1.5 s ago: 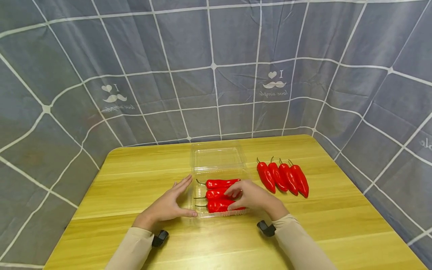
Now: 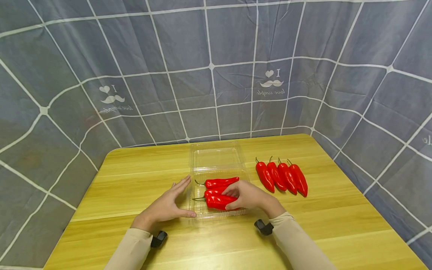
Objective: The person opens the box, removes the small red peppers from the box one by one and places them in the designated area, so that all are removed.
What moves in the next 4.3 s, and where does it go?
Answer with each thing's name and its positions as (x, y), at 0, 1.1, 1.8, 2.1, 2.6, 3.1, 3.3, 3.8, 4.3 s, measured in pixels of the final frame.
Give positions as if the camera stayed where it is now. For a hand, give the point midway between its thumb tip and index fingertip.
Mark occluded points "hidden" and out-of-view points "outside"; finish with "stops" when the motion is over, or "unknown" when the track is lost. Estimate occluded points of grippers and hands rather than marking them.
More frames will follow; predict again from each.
red pepper: (221, 202) (230, 176) (265, 164) (287, 165) (312, 171) (313, 180) (311, 182) stops
right hand: (222, 204) (230, 179) (265, 165) (287, 167) (312, 172) (315, 182) (313, 184) (315, 178) (294, 166)

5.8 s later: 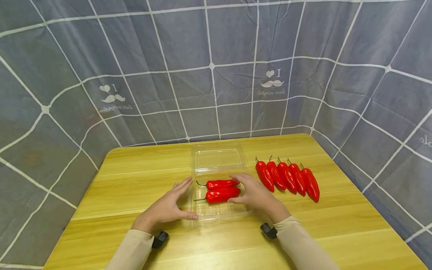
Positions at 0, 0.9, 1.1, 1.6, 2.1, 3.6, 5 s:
red pepper: (222, 195) (222, 200) (222, 199) (224, 187) (239, 169) (282, 179) (283, 175)
right hand: (227, 189) (224, 202) (223, 201) (225, 191) (238, 174) (282, 175) (242, 179)

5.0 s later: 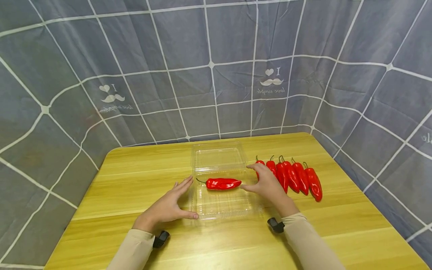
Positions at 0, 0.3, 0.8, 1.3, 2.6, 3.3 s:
red pepper: (223, 184) (223, 184) (222, 184) (218, 187) (265, 165) (270, 172)
right hand: (242, 178) (235, 182) (224, 189) (219, 192) (262, 169) (268, 175)

